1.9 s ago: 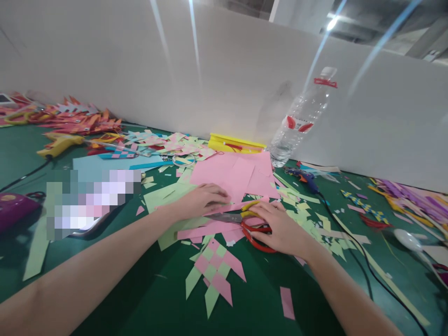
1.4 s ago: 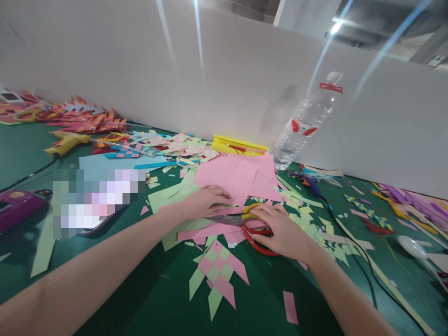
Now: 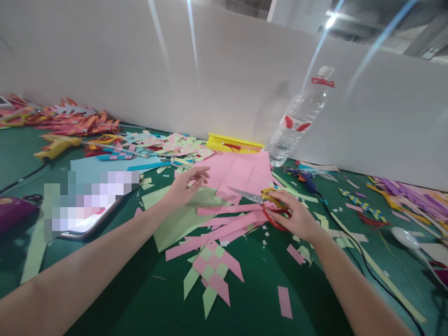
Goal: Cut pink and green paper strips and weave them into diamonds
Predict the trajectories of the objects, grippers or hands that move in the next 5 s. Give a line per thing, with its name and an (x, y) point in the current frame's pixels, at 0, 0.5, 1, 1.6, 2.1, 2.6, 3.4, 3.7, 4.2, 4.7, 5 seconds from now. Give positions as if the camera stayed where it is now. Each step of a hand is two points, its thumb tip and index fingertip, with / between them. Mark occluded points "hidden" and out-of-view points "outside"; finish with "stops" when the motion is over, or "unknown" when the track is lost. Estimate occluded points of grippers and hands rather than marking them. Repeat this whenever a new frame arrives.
scissors with red and yellow handles: (263, 201) (280, 192) (290, 200) stops
pink paper strip: (228, 209) (228, 209) (228, 209) (248, 208) (270, 228) (285, 214) (322, 180) (304, 171) (291, 163) (275, 163) (271, 170)
left hand: (204, 179)/(211, 171) (221, 217)/(228, 209) (223, 216)/(235, 210) (221, 205)/(220, 206) (220, 198)/(223, 197) (224, 201)/(229, 203) (249, 234)/(261, 223) (247, 230)/(261, 218) (231, 210)/(243, 194) (228, 197)/(232, 185) (235, 199)/(236, 205)
right hand: (269, 211)/(265, 196) (285, 199)/(290, 190) (269, 208)/(261, 199) (270, 206)/(264, 205) (274, 198)/(272, 199) unknown

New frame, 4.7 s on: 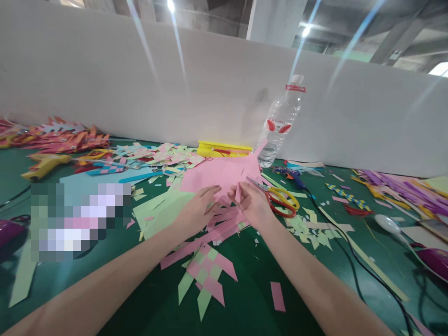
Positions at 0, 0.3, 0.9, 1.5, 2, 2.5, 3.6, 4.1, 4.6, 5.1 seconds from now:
pink paper strip: (251, 164) (248, 172) (250, 176) (228, 183) (222, 190) (219, 196) (220, 211) (217, 196) (215, 195) (218, 193)
left hand: (218, 200)/(222, 189) (223, 201)/(227, 207) (222, 202)/(222, 207) (201, 187)/(204, 194) (212, 198)/(218, 184) (213, 193)/(219, 193) (214, 191)/(215, 180) (212, 192)/(210, 185) (207, 184)/(206, 180) (213, 188)/(208, 183)
right hand: (240, 182)/(241, 185) (238, 185)/(241, 189) (238, 187)/(239, 190) (237, 190)/(238, 191) (221, 204)/(219, 205) (223, 203)/(218, 199) (227, 205)/(221, 207) (223, 207)/(224, 210) (227, 196)/(228, 191) (228, 194)/(227, 190)

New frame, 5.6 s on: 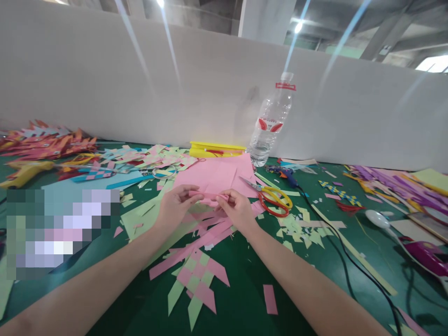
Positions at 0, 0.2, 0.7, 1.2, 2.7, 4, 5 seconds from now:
pink paper strip: (191, 248) (191, 248) (191, 248) (191, 248) (206, 234) (220, 209) (221, 206)
left hand: (202, 195)/(198, 190) (203, 195)/(198, 191) (203, 196)/(199, 194) (202, 195)/(197, 194) (221, 234)/(225, 223) (217, 211)/(218, 211) (214, 208)/(210, 193)
right hand: (217, 198)/(218, 199) (217, 197)/(218, 199) (218, 199)/(218, 200) (223, 195)/(223, 198) (225, 214)/(232, 217) (213, 229)/(214, 226) (233, 200)/(231, 199)

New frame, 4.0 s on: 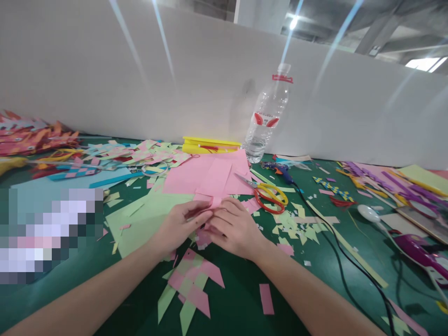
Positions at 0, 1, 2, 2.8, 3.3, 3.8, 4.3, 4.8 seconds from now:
left hand: (210, 210)/(212, 209) (207, 206)/(203, 191) (197, 192)/(197, 205) (204, 203)/(203, 208) (205, 203)/(206, 204) (199, 199)/(201, 198) (198, 199)/(199, 200) (196, 198)/(197, 199)
right hand: (206, 229)/(208, 226) (227, 197)/(225, 196) (230, 196)/(225, 202) (225, 200)/(225, 204) (223, 202)/(223, 201) (228, 196)/(227, 199) stops

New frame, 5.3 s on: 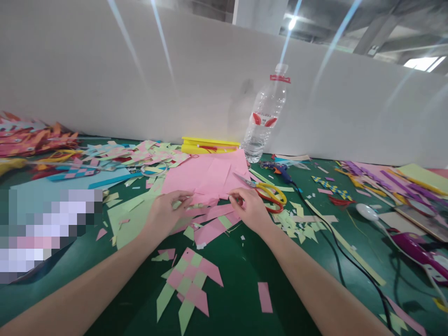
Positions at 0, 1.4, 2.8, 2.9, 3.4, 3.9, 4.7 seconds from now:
pink paper strip: (210, 215) (220, 210) (207, 203) (207, 203) (209, 209) (213, 198) (209, 198)
left hand: (194, 196)/(193, 197) (204, 216)/(208, 216) (200, 208)/(204, 198) (201, 209)/(206, 196) (202, 211)/(205, 185) (204, 202)/(201, 201) (197, 197)/(195, 201)
right hand: (231, 198)/(228, 197) (246, 194)/(238, 196) (209, 238)/(201, 208) (208, 235)/(202, 208) (212, 213)/(214, 207) (227, 195)/(228, 203) (227, 196)/(224, 196)

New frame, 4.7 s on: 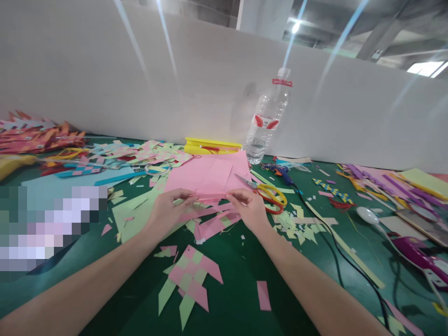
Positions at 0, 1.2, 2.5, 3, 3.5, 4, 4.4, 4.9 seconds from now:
light green paper sheet: (142, 215) (142, 215) (142, 215) (142, 215) (142, 215) (148, 210) (150, 200) (159, 183)
left hand: (199, 196)/(198, 200) (204, 209)/(209, 205) (202, 207)/(204, 199) (206, 212)/(213, 198) (192, 200)/(189, 198) (195, 211)/(194, 204) (183, 198)/(186, 202) (173, 181)/(186, 181)
right hand: (228, 196)/(226, 196) (234, 198)/(230, 193) (226, 205)/(221, 205) (226, 208)/(217, 197) (238, 195)/(233, 189) (231, 201)/(224, 196) (229, 204)/(219, 200) (227, 208)/(217, 202)

